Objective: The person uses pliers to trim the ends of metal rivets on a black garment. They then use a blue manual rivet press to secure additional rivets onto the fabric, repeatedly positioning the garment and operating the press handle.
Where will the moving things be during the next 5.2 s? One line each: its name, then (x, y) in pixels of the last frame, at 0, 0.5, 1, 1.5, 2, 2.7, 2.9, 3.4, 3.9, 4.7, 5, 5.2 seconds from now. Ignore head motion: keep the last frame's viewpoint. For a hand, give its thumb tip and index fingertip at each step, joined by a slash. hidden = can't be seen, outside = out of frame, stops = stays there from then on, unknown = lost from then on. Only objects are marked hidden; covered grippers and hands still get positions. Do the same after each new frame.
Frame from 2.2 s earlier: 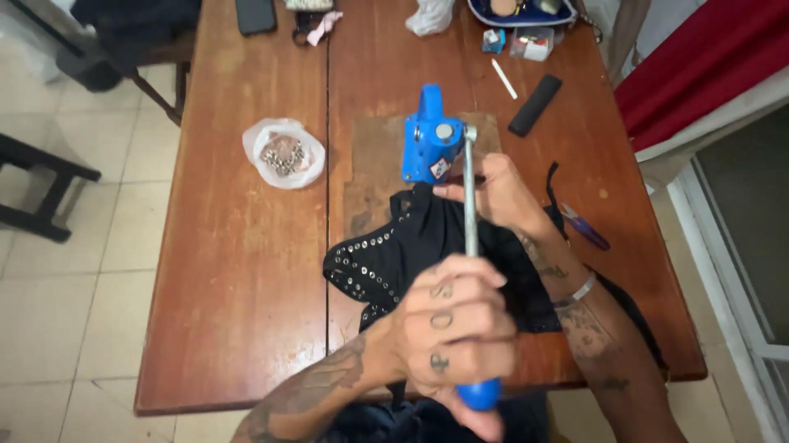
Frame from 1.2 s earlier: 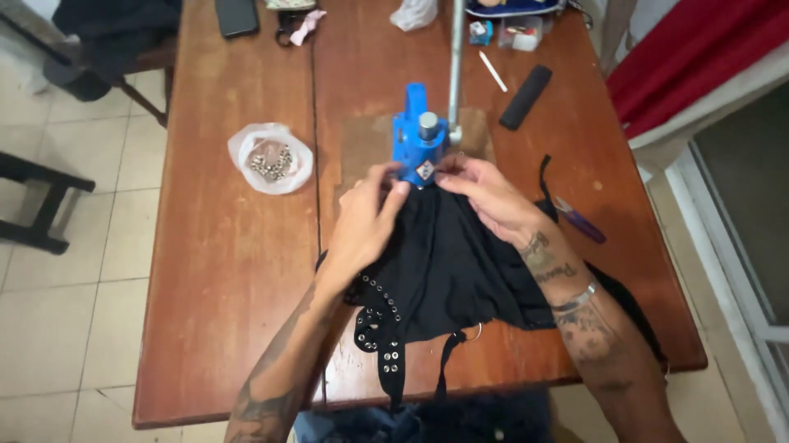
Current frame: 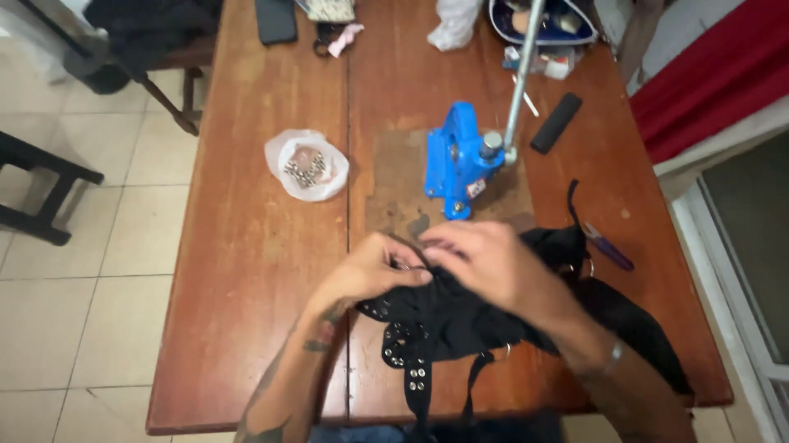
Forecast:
black garment with eyelets: (475, 310) (522, 283) (528, 286) (530, 290) (529, 287) (531, 285) (533, 285) (536, 288) (473, 308) (477, 304) (478, 304) (479, 318)
small silver eyelet: hidden hidden hidden hidden hidden hidden hidden (295, 181) (460, 213) stops
left hand: (431, 277)/(428, 269) (432, 279)/(421, 232) (433, 281)/(427, 247) (431, 283)/(426, 249) (428, 283)/(423, 246) (424, 282)/(419, 253) (426, 280)/(423, 254) (432, 281)/(423, 259) (431, 286)/(428, 280) (430, 287)/(429, 277) (430, 290)/(432, 275) (432, 292)/(435, 274)
right hand: (425, 250)/(414, 240) (304, 162)/(302, 163) (304, 174)/(302, 176) (302, 176)/(301, 171) (304, 176)/(304, 180) (301, 169)/(297, 172) (297, 173)/(291, 172) (302, 191)/(300, 185) (462, 217)/(471, 208) (468, 215)/(480, 198) (465, 232)/(466, 221) (450, 274)/(445, 260)

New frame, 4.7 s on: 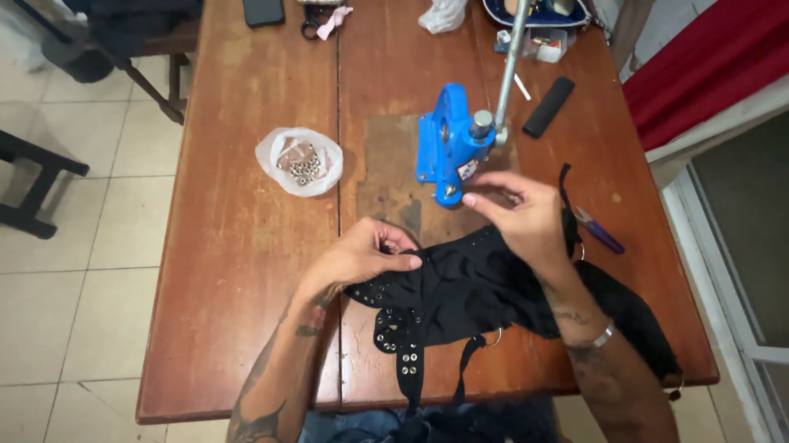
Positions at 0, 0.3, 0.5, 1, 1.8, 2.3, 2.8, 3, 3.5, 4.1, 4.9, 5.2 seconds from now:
black garment with eyelets: (469, 285) (469, 285) (470, 299) (466, 271) (457, 266) (457, 268) (461, 269) (461, 267) stops
left hand: (421, 269)/(420, 259) (421, 272)/(423, 257) (423, 274)/(426, 256) (441, 206)/(438, 193) (433, 198)/(428, 182) (435, 193)/(427, 179) (454, 193)/(454, 175) (452, 193)/(447, 182) stops
right hand: (459, 196)/(471, 178) (455, 213)/(457, 202) (440, 254)/(435, 241) (460, 198)/(459, 198) (450, 182)/(451, 177) (454, 190)/(457, 177) (453, 189)/(462, 170) (451, 189)/(462, 168) (490, 175)/(492, 156) (497, 157)/(518, 149) (519, 159)/(519, 154) (513, 153)/(514, 146)

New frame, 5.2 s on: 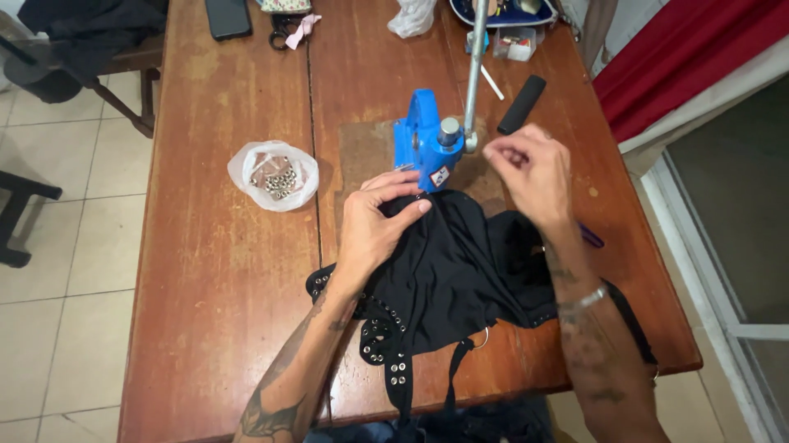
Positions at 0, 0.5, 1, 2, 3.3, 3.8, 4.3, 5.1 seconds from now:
metal lever of blue rivet press: (476, 57) (476, 57) (476, 57) (476, 57) (476, 57) (476, 57) (477, 125) (479, 249)
right hand: (491, 155)/(491, 148) (434, 188)/(442, 193) (432, 195)/(438, 191) (432, 202)/(431, 201) (428, 200)/(438, 187) (452, 194)/(457, 168) unknown

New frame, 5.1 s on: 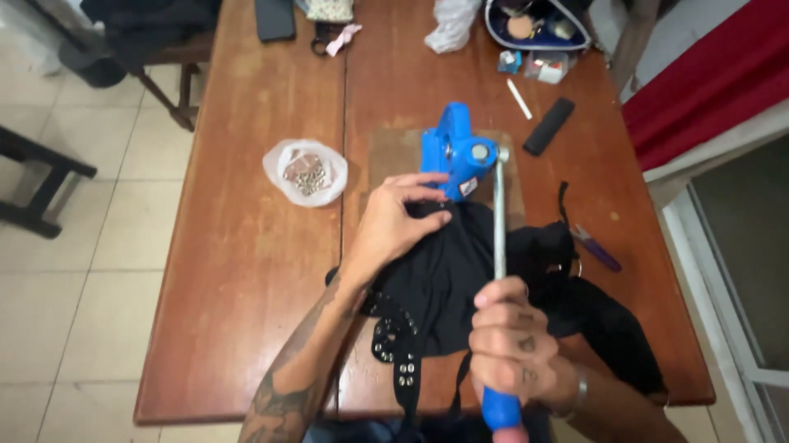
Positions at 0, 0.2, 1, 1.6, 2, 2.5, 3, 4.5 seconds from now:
black garment with eyelets: (454, 277) (446, 279) (456, 283) (461, 281) (461, 281) (450, 321) (478, 345) (483, 328)
metal lever of blue rivet press: (499, 258) (510, 244) (518, 67) stops
clear plastic bag: (452, 25) (452, 25) (452, 25) (452, 25) (452, 25) (452, 25) (452, 25) (514, 183)
left hand: (445, 216)/(445, 202) (444, 217)/(444, 203) (434, 201)/(425, 209) (434, 196)/(421, 200) (436, 196)/(423, 194) (405, 322)/(414, 314) (394, 305)/(394, 302) (414, 290)/(424, 270)
right hand: (496, 388)/(474, 369) (528, 350)/(499, 345) (467, 209)/(465, 206) (460, 181)/(460, 184) (446, 193)/(454, 204) (492, 320)/(502, 318) (523, 315)/(512, 279) (525, 167)/(515, 167)

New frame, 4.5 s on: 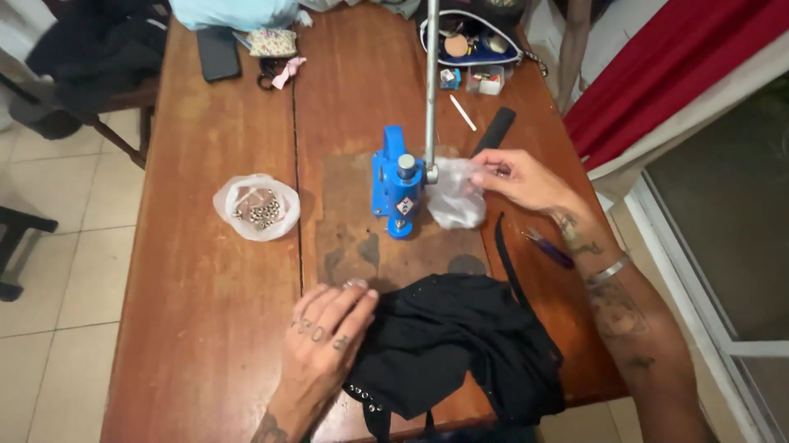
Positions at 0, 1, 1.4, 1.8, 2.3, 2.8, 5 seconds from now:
black garment with eyelets: (444, 338) (451, 335) (451, 335) (451, 335) (451, 335) (451, 335) (470, 345)
clear plastic bag: (456, 193) (444, 182) (447, 188) (448, 191) (445, 186) (451, 185) (422, 49)
left hand: (364, 311)/(371, 289) (423, 254)/(427, 237) (431, 254)/(434, 232) (437, 256)/(430, 232) (437, 258)/(428, 234) (437, 258)/(430, 232) (473, 297)/(461, 283)
right hand: (469, 175)/(461, 176) (451, 182)/(442, 163) (445, 183)/(437, 143) (485, 142)/(470, 117) (454, 146)/(450, 144) (475, 131)/(468, 129) (466, 12)/(457, 1)

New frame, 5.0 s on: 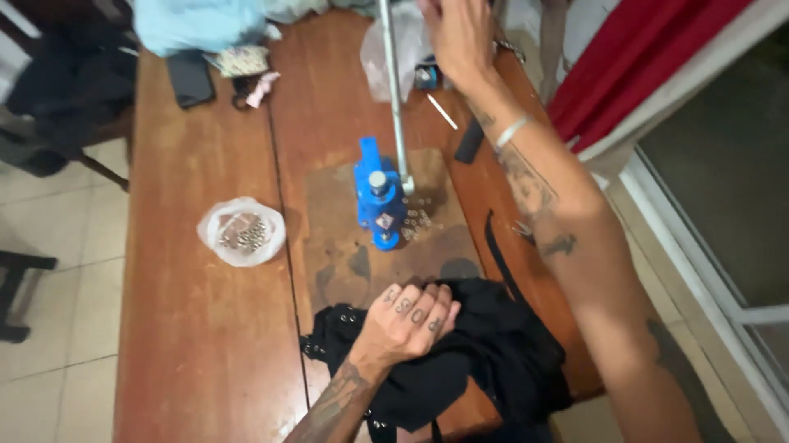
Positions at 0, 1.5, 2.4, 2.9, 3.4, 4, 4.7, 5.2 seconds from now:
black garment with eyelets: (469, 351) (409, 380) (407, 386) (404, 379) (397, 373) (405, 382) (414, 337) (407, 311)
clear plastic bag: (394, 52) (354, 110) stops
left hand: (465, 303)/(451, 289) (387, 325)/(376, 320) (373, 350)/(365, 344) (366, 339)/(361, 329) (359, 327)/(363, 294) (361, 331)/(361, 311) (377, 270)/(371, 260) (371, 229)/(365, 221)
right hand: (437, 8)/outside (381, 317)/(363, 306) (239, 231)/(238, 228) (390, 239)/(391, 234) (389, 235)/(394, 227) (390, 335)/(386, 312) (402, 257)/(402, 251) (400, 217)/(402, 212)

